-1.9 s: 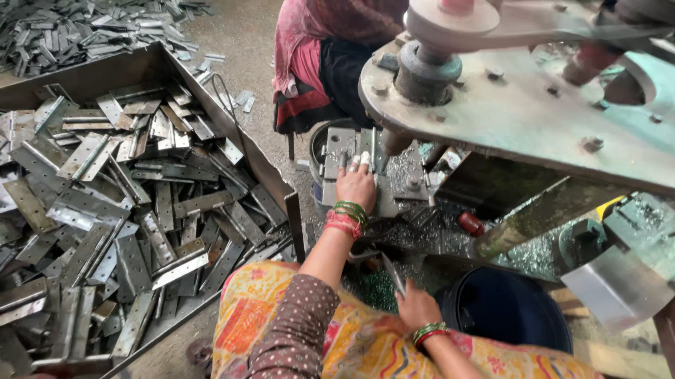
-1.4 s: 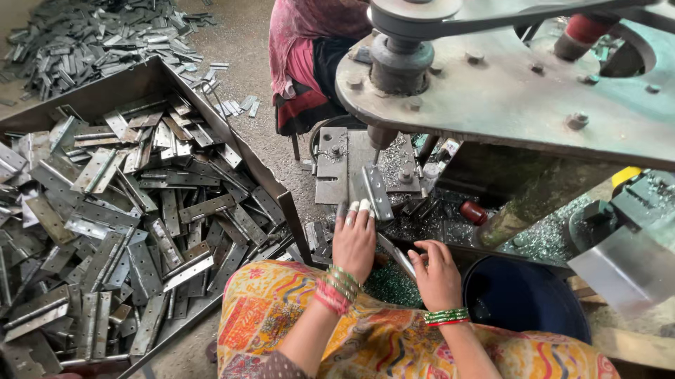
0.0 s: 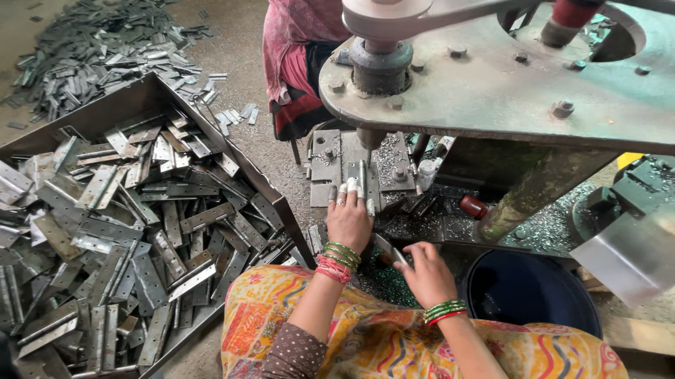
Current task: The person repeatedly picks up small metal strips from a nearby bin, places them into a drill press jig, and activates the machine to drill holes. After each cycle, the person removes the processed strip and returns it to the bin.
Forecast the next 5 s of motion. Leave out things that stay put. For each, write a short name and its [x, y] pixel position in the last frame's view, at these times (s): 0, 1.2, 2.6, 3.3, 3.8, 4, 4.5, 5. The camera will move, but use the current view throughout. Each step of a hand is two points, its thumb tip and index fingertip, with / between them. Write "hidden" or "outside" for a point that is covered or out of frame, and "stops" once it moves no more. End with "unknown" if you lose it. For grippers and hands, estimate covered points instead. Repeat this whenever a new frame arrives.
grey steel hinge: [362, 183] [365, 160] [355, 148] [355, 148] [355, 148] [355, 148] [358, 135] [359, 134]
brass-tinted steel hinge: hidden hidden [195, 252] [246, 201] [338, 192] [339, 187] [364, 182] [363, 179]
left hand: [369, 211]/[357, 197] [367, 188]/[364, 180] [211, 253]/[192, 241] [259, 219]/[264, 208] [328, 217]/[318, 192] [355, 207]/[334, 186] [366, 201]/[359, 189] [365, 199]/[358, 188]
right hand: [399, 268]/[409, 254] [398, 274]/[414, 265] [392, 268]/[398, 259] [394, 270]/[401, 261] [393, 267]/[400, 259] [393, 268]/[402, 256] [395, 276]/[409, 266] [397, 274]/[412, 268]

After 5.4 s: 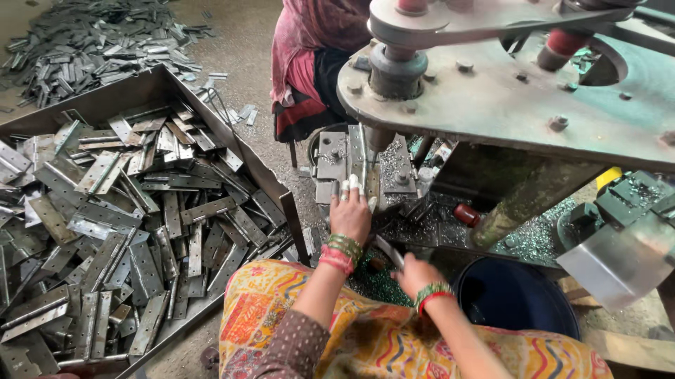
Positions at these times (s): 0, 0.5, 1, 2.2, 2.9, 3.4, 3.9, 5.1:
bent steel lever handle: [389, 253] [388, 260] [386, 260] [396, 257] [388, 254] [383, 263] [388, 262] [384, 267]
brass-tinted steel hinge: [364, 174] [359, 169] [357, 156] [371, 215] [345, 186] [358, 182] [359, 170] [350, 149]
left hand: [363, 200]/[358, 191] [360, 196]/[356, 188] [360, 192]/[357, 186] [361, 229]/[363, 215] [348, 207]/[331, 194] [361, 210]/[352, 198] [359, 196]/[354, 187] [349, 180]/[348, 177]
right hand: [392, 273]/[406, 268] [391, 278]/[405, 272] [390, 286]/[402, 277] [404, 247]/[419, 233] [401, 249]/[415, 233] [387, 288]/[399, 272] [391, 283]/[405, 269] [388, 282]/[401, 275]

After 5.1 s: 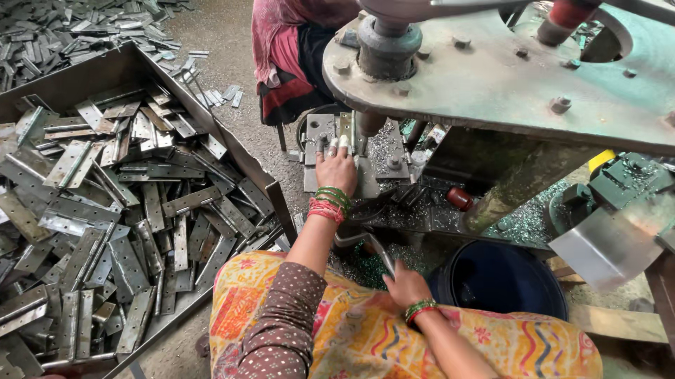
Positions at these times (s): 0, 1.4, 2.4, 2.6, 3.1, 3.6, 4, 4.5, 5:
bent steel lever handle: [381, 255] [384, 244] [382, 240] [379, 244] [382, 237] [384, 250] [380, 260] [384, 254] [385, 241]
brass-tinted steel hinge: [351, 134] [353, 135] [353, 135] [353, 128] [355, 120] hidden hidden hidden hidden
dull steel hinge: [192, 201] [192, 199] [357, 176] [357, 170] [357, 161] [357, 155] [357, 153] [357, 131] [360, 173]
left hand: [349, 167]/[348, 163] [197, 207]/[200, 200] [361, 201]/[350, 190] [360, 199]/[350, 184] [354, 190]/[350, 179] [357, 188]/[352, 179] [359, 180]/[356, 174] [353, 162]/[351, 159] [358, 203]/[357, 195]
right hand: [384, 270]/[398, 263] [397, 249]/[403, 237] [387, 248]/[395, 237] [384, 258]/[395, 246] [383, 259]/[401, 250] [385, 270]/[401, 260] [384, 282]/[397, 272] [385, 273]/[400, 267] [398, 239]/[414, 224]

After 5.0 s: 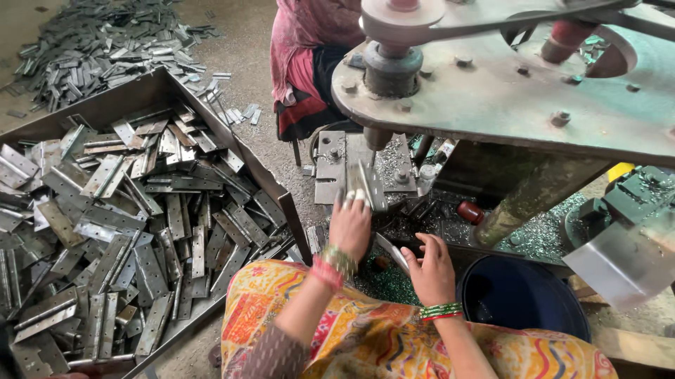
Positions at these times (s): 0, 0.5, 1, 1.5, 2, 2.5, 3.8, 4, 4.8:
dull steel hinge: [365, 186] [371, 188] [347, 193] [364, 183] [364, 182] [365, 180] [361, 158] [360, 156] [361, 151]
left hand: [364, 215]/[364, 207] [360, 194]/[358, 186] [333, 204]/[328, 189] [370, 205]/[359, 188] [369, 206]/[360, 191] [363, 204]/[360, 193] [364, 184]/[362, 180] [364, 192]/[361, 187] [360, 182]/[358, 180]
right hand: [403, 249]/[419, 235] [406, 247]/[427, 229] [402, 249]/[422, 230] [392, 270]/[409, 249] [392, 275]/[409, 263] [392, 278]/[410, 268] [391, 274]/[407, 266] [394, 284]/[406, 277] [391, 273]/[409, 264]

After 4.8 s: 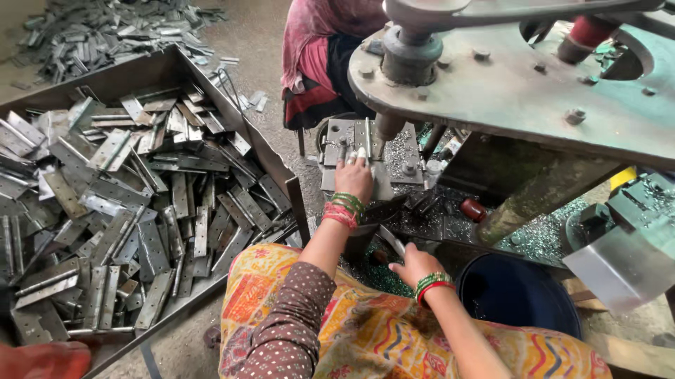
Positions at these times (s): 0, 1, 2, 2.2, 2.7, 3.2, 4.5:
bent steel lever handle: [392, 242] [381, 255] [393, 249] [390, 244] [389, 246] [389, 256] [392, 254]
dull steel hinge: [367, 141] [354, 140] [366, 144] [366, 144] [366, 144] [363, 133] [365, 115]
shiny steel hinge: [201, 232] [201, 232] [184, 227] [206, 195] [371, 191] [369, 177] [367, 152]
left hand: [365, 173]/[363, 170] [352, 172]/[350, 170] [181, 234]/[171, 224] [203, 200]/[190, 190] [373, 217]/[358, 196] [368, 200]/[360, 186] [368, 181]/[366, 178]
right hand: [392, 264]/[410, 256] [383, 272]/[397, 271] [403, 250]/[411, 241] [400, 252]/[407, 242] [395, 255]/[403, 245] [388, 274]/[404, 264] [392, 275]/[407, 267]

